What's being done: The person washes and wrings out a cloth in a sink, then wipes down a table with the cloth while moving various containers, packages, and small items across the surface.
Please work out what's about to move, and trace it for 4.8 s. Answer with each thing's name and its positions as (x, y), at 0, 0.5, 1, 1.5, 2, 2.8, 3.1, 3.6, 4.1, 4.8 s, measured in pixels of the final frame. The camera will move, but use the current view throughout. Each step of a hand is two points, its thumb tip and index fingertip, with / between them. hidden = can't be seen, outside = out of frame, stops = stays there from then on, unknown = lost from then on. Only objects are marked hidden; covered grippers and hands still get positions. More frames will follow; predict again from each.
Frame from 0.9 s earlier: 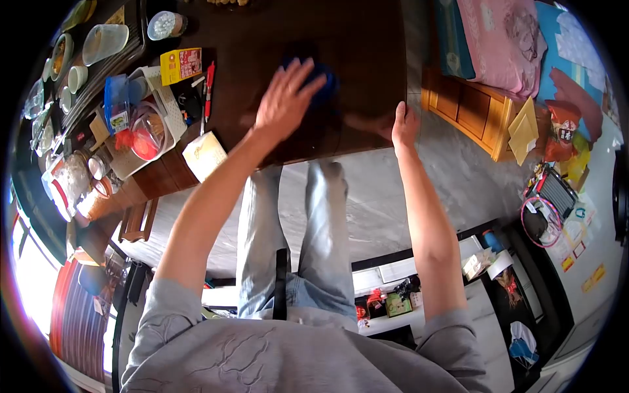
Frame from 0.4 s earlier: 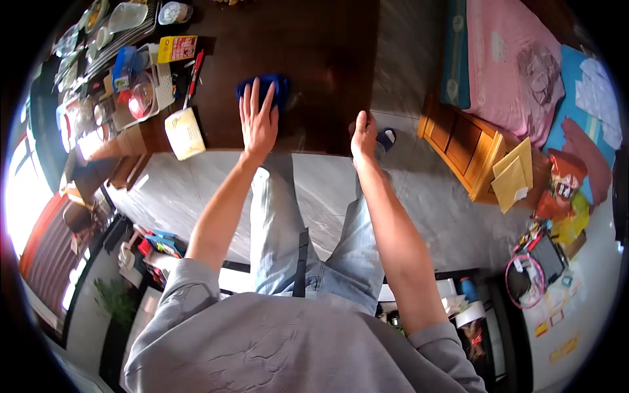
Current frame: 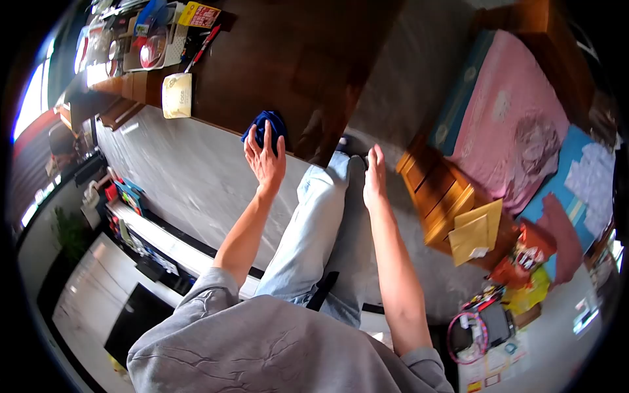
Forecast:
blue cloth: (265, 130) (256, 78) (280, 133) (277, 56) (332, 50) outside (295, 117) outside outside outside
left hand: (279, 139)/(266, 122) (272, 81)/(261, 62) (296, 135)/(276, 122) (290, 46)/(266, 51) (347, 58)/(326, 40) (382, 0)/outside (309, 107)/(288, 115) outside outside outside
right hand: (373, 149)/(376, 145) (416, 94)/(415, 90) outside outside outside stops

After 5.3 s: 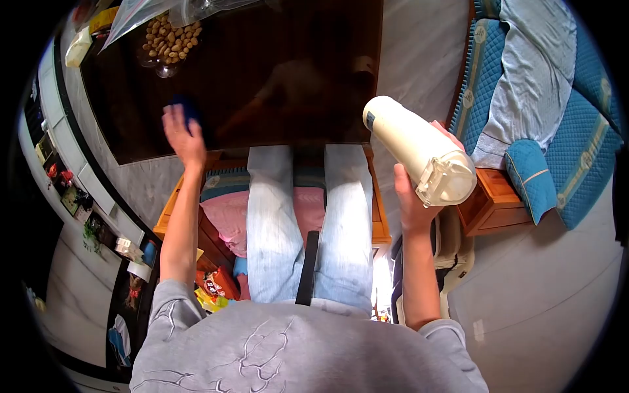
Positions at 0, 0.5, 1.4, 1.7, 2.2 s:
blue cloth: (184, 113) (349, 103) (363, 19) (240, 87) (155, 93)
cream thermos bottle: (421, 150) (436, 144) (475, 131) (393, 53) (303, 18)
left hand: (194, 121)/(181, 108) (345, 127)/(360, 108) (362, 42)/(372, 12) (249, 97)/(240, 74) (164, 102)/(154, 87)
right hand: (395, 163)/(440, 129) (412, 156)/(459, 126) (455, 143)/(492, 116) (371, 71)/(407, 20) (290, 44)/outside

